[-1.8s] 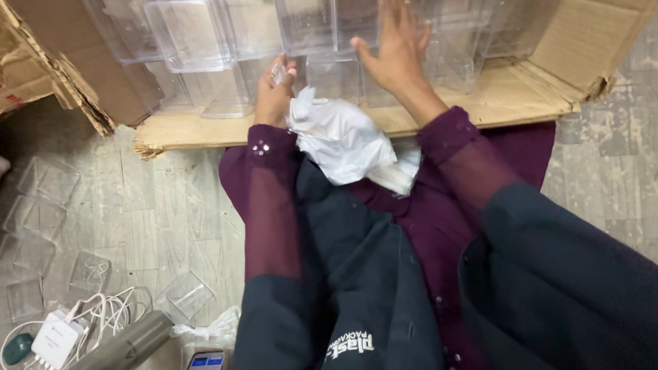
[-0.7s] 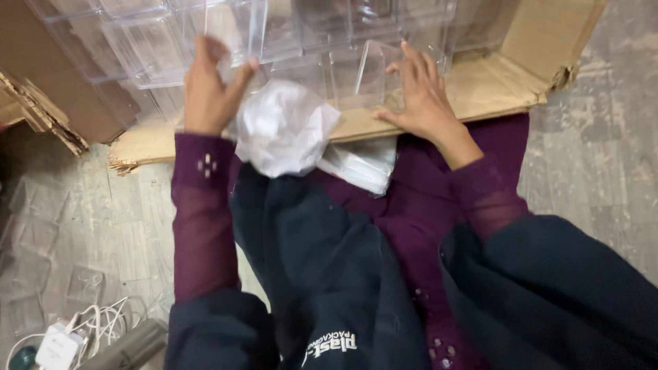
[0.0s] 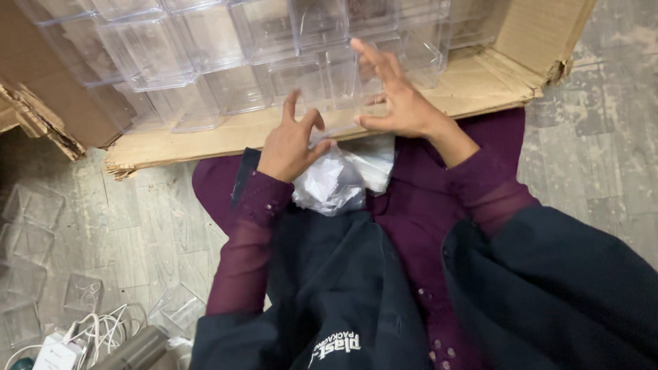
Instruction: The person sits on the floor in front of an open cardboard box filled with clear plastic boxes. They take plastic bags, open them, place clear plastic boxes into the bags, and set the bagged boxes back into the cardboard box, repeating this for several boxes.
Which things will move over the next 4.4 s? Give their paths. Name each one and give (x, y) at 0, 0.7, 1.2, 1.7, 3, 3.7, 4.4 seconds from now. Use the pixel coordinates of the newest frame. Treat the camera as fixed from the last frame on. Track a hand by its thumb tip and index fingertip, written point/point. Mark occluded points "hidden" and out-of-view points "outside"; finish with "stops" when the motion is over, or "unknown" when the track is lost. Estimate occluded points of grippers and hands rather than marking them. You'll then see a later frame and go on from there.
bunch of thin plastic bags: (329, 183) (358, 179) (374, 189) (376, 187) (381, 128) (395, 138) (400, 151)
clear plastic box: (327, 103) (370, 101) (395, 121) (396, 124) hidden hidden hidden
clear plastic lid: (372, 82) (402, 93) (415, 121) (413, 125) hidden hidden hidden
left hand: (336, 146)/(320, 119) (370, 146)/(348, 65) (392, 164)/(372, 90) (396, 164)/(377, 89) (363, 56)/(383, 53) (396, 85)/(387, 72) (398, 71)/(405, 78)
right hand: (363, 123)/(362, 47) (394, 138)/(395, 49) (403, 161)/(416, 74) (404, 165)/(410, 83) (392, 98)/(391, 67) (419, 88)/(417, 87) (435, 53)/(425, 56)

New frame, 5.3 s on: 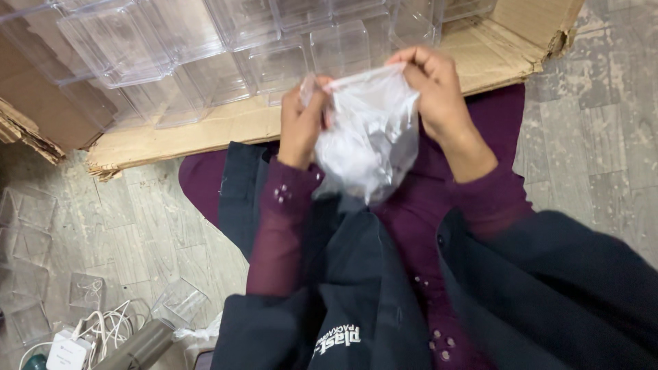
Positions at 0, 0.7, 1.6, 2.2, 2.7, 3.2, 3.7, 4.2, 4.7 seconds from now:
bunch of thin plastic bags: (347, 154) (360, 160) (387, 162) (357, 181) (328, 136) (368, 163) (393, 146) (410, 135) (412, 137)
clear plastic box: (370, 123) (518, 124) hidden hidden hidden hidden hidden hidden hidden
thin translucent plastic bag: (372, 128) (541, 105) hidden hidden hidden hidden hidden hidden hidden
thin translucent plastic bag: hidden hidden hidden (379, 145) (334, 73) (424, 103) (441, 149) (573, 59) hidden
clear plastic box: (339, 49) (339, 49) (339, 49) (339, 49) (321, 57) (409, 102) (440, 169) (577, 55) hidden
left hand: (323, 93)/(333, 88) (372, 73)/(370, 58) (404, 59)/(404, 78) (348, 80)/(354, 101) (290, 57)/(292, 37) (362, 87)/(367, 83) (442, 58)/(436, 57) (424, 53)/(430, 49) (424, 57)/(432, 51)
right hand: (399, 73)/(390, 68) (594, 90)/(569, 83) (411, 113)/(413, 88) (402, 86)/(396, 100) (348, 40)/(335, 15) (433, 86)/(431, 76) (485, 127)/(461, 106) (638, 58)/(619, 45) (433, 96)/(433, 83)

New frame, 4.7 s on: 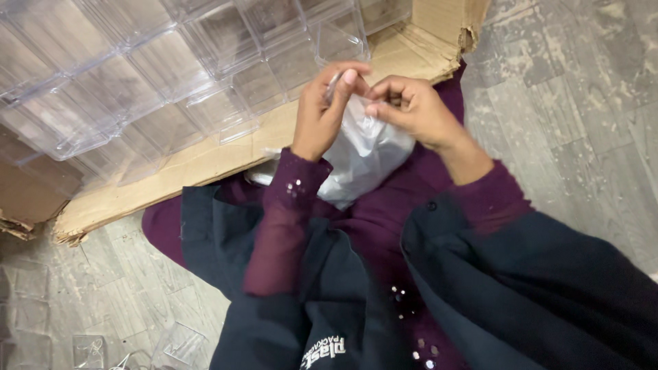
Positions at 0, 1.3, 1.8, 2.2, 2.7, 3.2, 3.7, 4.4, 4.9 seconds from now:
bunch of thin plastic bags: (362, 149) (299, 179) (269, 161) (317, 175) (327, 201) (249, 158) (212, 156) (201, 155) (244, 160)
thin translucent plastic bag: hidden (309, 168) (252, 132) (345, 157) (358, 185) (499, 73) hidden hidden hidden
clear plastic box: (220, 115) (220, 115) (229, 112) (339, 147) (365, 195) (498, 76) hidden hidden hidden
clear plastic box: hidden hidden hidden hidden hidden hidden hidden (191, 63) (251, 72)
clear plastic box: hidden hidden hidden hidden hidden hidden (84, 115) (128, 103) (195, 127)
left hand: (352, 77)/(362, 69) (246, 117)/(260, 121) (200, 113)/(196, 113) (294, 119)/(301, 118) (345, 81)/(343, 80) (186, 120)/(181, 113) (115, 142)/(114, 138) (138, 127)/(120, 142) (204, 140)/(182, 152)
right hand: (374, 108)/(373, 96) (301, 100)/(302, 118) (251, 84)/(235, 73) (360, 103)/(355, 96) (379, 144)/(357, 132) (540, 45)/(537, 49) outside (198, 72)/(219, 34) (259, 85)/(261, 28)

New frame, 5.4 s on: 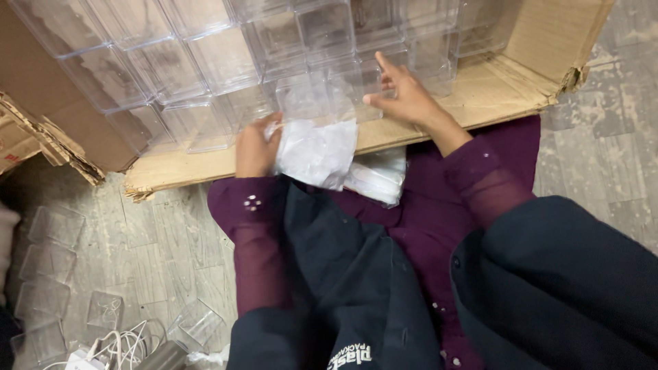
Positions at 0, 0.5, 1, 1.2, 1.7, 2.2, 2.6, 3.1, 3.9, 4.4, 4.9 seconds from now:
bunch of thin plastic bags: (315, 152) (236, 154) (254, 155) (252, 156) (307, 176) (257, 129) (260, 133) (272, 182) (279, 216) (327, 206) (322, 211)
clear plastic box: (224, 60) (228, 60) (285, 65) (380, 79) (354, 98) (357, 102) (359, 105) (363, 109) stops
clear plastic box: hidden hidden (227, 107) (233, 107) (297, 103) (299, 110) (301, 115) (304, 121) (304, 121) hidden hidden
clear plastic box: hidden hidden hidden hidden hidden hidden hidden (331, 44) (362, 104) stops
clear plastic box: hidden hidden hidden hidden hidden (174, 75) (172, 80) (207, 98) (303, 116) stops
left hand: (280, 129)/(278, 114) (192, 135)/(162, 128) (221, 127)/(197, 99) (218, 121)/(201, 97) (279, 121)/(261, 98) (185, 107)/(185, 95) (177, 105)/(191, 90) (202, 137)/(198, 112) (245, 150)/(240, 128) (324, 134)/(324, 130) (304, 154)/(320, 163)
right hand: (368, 101)/(381, 53) (247, 71)/(265, 29) (320, 86)/(322, 29) (395, 91)/(405, 43) (373, 112)/(384, 69) outside (261, 34)/(264, 28) (338, 44)/(334, 5) (380, 115)/(375, 85) (344, 152)/(345, 145) (364, 151)/(358, 161)

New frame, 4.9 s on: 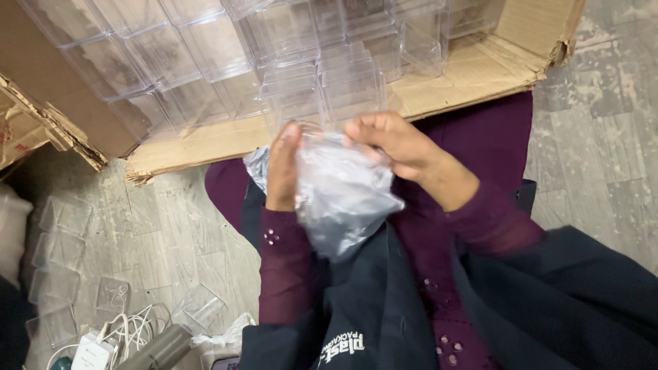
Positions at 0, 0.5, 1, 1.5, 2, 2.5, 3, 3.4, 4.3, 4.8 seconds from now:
bunch of thin plastic bags: (314, 190) (272, 185) (296, 181) (361, 173) (367, 166) (360, 183) (346, 196) (317, 205) (340, 200) (318, 219)
clear plastic box: (352, 84) (352, 84) (383, 148) (442, 185) (596, 35) hidden hidden hidden hidden hidden
clear plastic box: (291, 95) (291, 95) (291, 95) (291, 95) (291, 95) (291, 95) (291, 95) (291, 95) (343, 142) (351, 209)
thin translucent plastic bag: (347, 190) (384, 135) (389, 163) (443, 164) (596, 35) hidden hidden hidden hidden hidden
thin translucent plastic bag: hidden hidden hidden hidden hidden hidden (352, 169) (349, 185) (386, 119) (341, 188)
left hand: (294, 133)/(311, 143) (324, 107)/(321, 78) (346, 126)/(351, 117) (352, 102)/(354, 100) (338, 106)/(349, 102) (341, 128)/(344, 122) (323, 135)/(333, 137) (280, 143)/(282, 152) (304, 131)/(310, 127) (306, 105)/(307, 103)
right hand: (354, 130)/(348, 141) (394, 67)/(377, 58) (407, 109)/(399, 103) (456, 124)/(441, 124) (606, 78)/(605, 78) (357, 137)/(350, 118) (345, 117)/(341, 115) (361, 107)/(360, 119) (367, 112)/(368, 95) (349, 149)/(334, 153)

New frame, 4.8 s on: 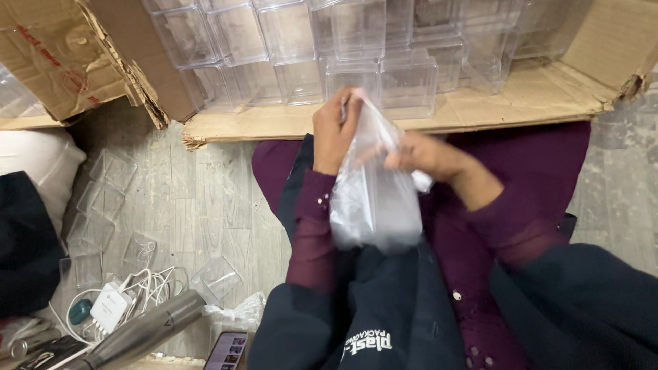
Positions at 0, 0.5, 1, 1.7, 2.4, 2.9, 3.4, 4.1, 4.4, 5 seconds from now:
bunch of thin plastic bags: (350, 211) (252, 230) (323, 173) (320, 196) (321, 167) (333, 190) (358, 184) (353, 179) (359, 178) (312, 153)
clear plastic box: (408, 87) (408, 87) (408, 87) (408, 87) (412, 86) (422, 148) (611, 221) hidden hidden hidden
clear plastic box: (386, 206) (629, 218) hidden hidden hidden hidden hidden hidden hidden hidden
thin translucent plastic bag: (377, 185) (629, 213) hidden hidden hidden hidden hidden hidden hidden hidden
thin translucent plastic bag: hidden hidden hidden (352, 170) (391, 84) (421, 148) (611, 217) hidden hidden hidden
left hand: (360, 99)/(360, 97) (279, 189)/(286, 182) (313, 102)/(336, 105) (338, 122)/(348, 129) (382, 91)/(384, 75) (386, 108)/(388, 104) (368, 102)/(378, 101) (351, 88)/(371, 92) (362, 110)/(362, 93) (352, 111)/(361, 115)
right hand: (392, 148)/(375, 151) (608, 178)/(607, 178) (604, 68)/(613, 40) (368, 125)/(362, 126) (458, 85)/(446, 62) (452, 118)/(424, 121) (603, 176)/(594, 187) (394, 146)/(399, 136) (379, 127)/(379, 119) (387, 111)/(381, 112)

